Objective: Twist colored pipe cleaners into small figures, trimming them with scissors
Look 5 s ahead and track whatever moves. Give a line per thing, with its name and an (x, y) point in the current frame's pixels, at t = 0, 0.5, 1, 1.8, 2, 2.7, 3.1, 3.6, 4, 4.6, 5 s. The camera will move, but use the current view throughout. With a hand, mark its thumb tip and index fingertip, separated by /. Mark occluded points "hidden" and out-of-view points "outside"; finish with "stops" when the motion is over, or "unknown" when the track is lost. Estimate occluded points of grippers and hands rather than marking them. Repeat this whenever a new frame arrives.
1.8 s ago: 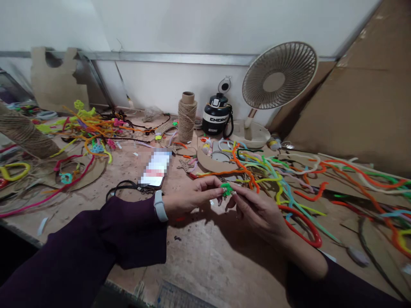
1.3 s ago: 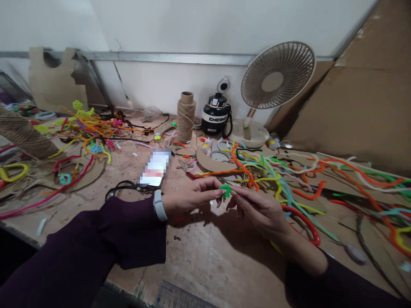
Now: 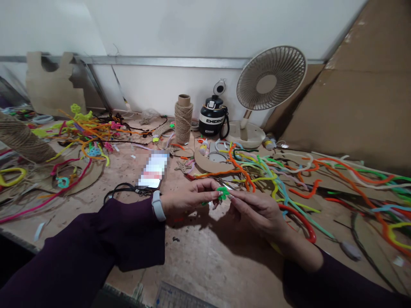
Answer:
left hand: (221, 194)/(219, 197) (221, 195)/(220, 198) (222, 196)/(219, 199) (222, 197)/(219, 199) (221, 197)/(217, 199) (224, 194)/(221, 198) (225, 189)/(225, 196) (225, 188)/(223, 188) (224, 188)/(221, 189) (225, 190)/(216, 194) (227, 191)/(222, 188)
right hand: (233, 200)/(220, 191) (232, 200)/(219, 192) (233, 200)/(221, 192) (231, 200)/(219, 192) (232, 200)/(219, 193) (232, 202)/(219, 190) (230, 194)/(222, 186) (229, 194)/(222, 186) (229, 195)/(223, 191) (225, 203)/(220, 195) (227, 200)/(220, 196)

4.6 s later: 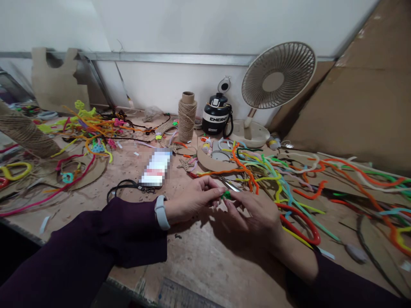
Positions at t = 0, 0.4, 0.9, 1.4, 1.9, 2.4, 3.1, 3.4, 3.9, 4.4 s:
green pipe cleaner figure: (227, 195) (226, 197) (225, 199) (224, 197) (224, 191) (224, 192) (227, 191) (229, 192) (232, 198) (236, 213)
left hand: (229, 189)/(219, 193) (231, 190)/(225, 187) (230, 191)/(226, 190) (229, 191)/(227, 187) (228, 188)/(223, 185) (228, 187)/(223, 183) (229, 188)/(227, 183) (227, 189)/(226, 186) (229, 194)/(225, 190) (234, 207)/(230, 203)
right hand: (228, 202)/(223, 194) (231, 199)/(223, 195) (227, 199)/(220, 197) (226, 196)/(221, 196) (231, 196)/(221, 187) (231, 195)/(223, 189) (232, 195)/(235, 180) (235, 196)/(236, 179) (241, 198)/(230, 198) (245, 210)/(235, 217)

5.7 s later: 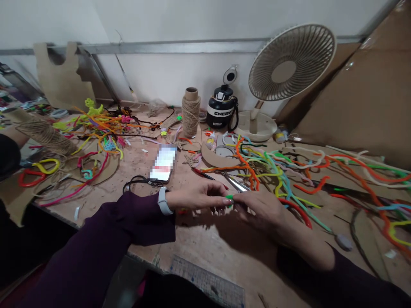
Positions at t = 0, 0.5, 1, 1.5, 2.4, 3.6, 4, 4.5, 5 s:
green pipe cleaner figure: (229, 198) (229, 202) (221, 201) (226, 200) stops
left hand: (232, 203)/(227, 205) (231, 199)/(230, 193) (228, 193)/(226, 191) (226, 198)/(228, 194) (228, 193)/(228, 192) (229, 194)/(229, 189) (228, 197)/(225, 198) stops

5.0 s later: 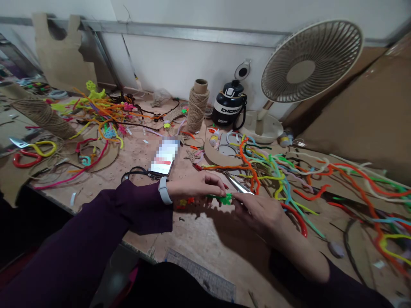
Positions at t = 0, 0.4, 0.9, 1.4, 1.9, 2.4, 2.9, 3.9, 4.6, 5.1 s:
green pipe cleaner figure: (226, 199) (231, 198) (233, 197) (235, 199) (234, 203) (232, 203) (233, 204) (234, 208) (231, 209) (242, 197)
left hand: (228, 194)/(225, 198) (231, 195)/(229, 197) (231, 192)/(230, 195) (231, 202)/(234, 201) (231, 212)/(235, 194) (231, 211)/(229, 197) (232, 209)/(229, 195) (233, 214)/(231, 202) (228, 214)/(227, 202) (234, 194)/(236, 191)
right hand: (236, 199)/(231, 196) (240, 196)/(234, 194) (240, 197)/(232, 195) (246, 201)/(236, 199) (244, 199)/(235, 199) (242, 202)/(235, 204) (242, 205)/(231, 203) (237, 213)/(236, 221) (231, 210)/(233, 217) (245, 201)/(237, 202)

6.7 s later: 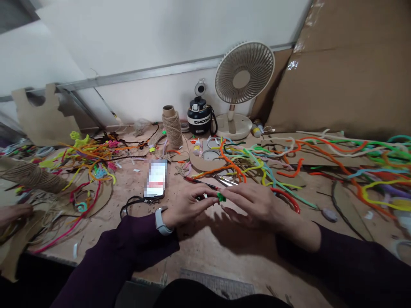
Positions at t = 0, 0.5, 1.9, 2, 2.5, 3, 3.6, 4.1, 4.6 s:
green pipe cleaner figure: (221, 198) (219, 198) (245, 242) (239, 238) (232, 221) (224, 205) (228, 211) (229, 216) (229, 229)
left hand: (218, 201)/(220, 197) (217, 201)/(219, 203) (226, 241)/(239, 235) (225, 243)/(238, 234) (223, 224)/(231, 221) (222, 208)/(224, 206) (224, 218)/(226, 219) (226, 218)/(228, 214) (226, 229)/(228, 231)
right hand: (228, 205)/(220, 195) (225, 207)/(217, 202) (172, 180)/(168, 167) (166, 181)/(162, 167) (194, 180)/(186, 177) (229, 217)/(224, 199) (230, 213)/(227, 213) (236, 204)/(236, 209) (224, 222)/(235, 230)

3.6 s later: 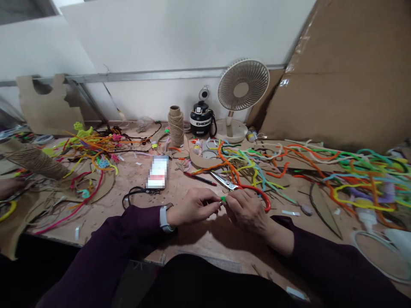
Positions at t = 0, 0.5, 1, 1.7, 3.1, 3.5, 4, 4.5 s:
green pipe cleaner figure: (223, 199) (225, 203) (224, 214) (226, 204) (225, 197) (223, 198) (225, 194) (225, 200)
left hand: (221, 204)/(222, 206) (222, 204)/(224, 203) (221, 214)/(222, 216) (225, 203)/(223, 207) (218, 201)/(224, 197) (216, 199)/(223, 197) (219, 197)/(220, 187) (221, 202)/(221, 207)
right hand: (226, 201)/(222, 202) (231, 193)/(231, 198) (221, 207)/(229, 216) (225, 194)/(228, 207) (227, 203)/(225, 194) (227, 192)/(229, 209) (229, 191)/(231, 206) (226, 205)/(226, 216)

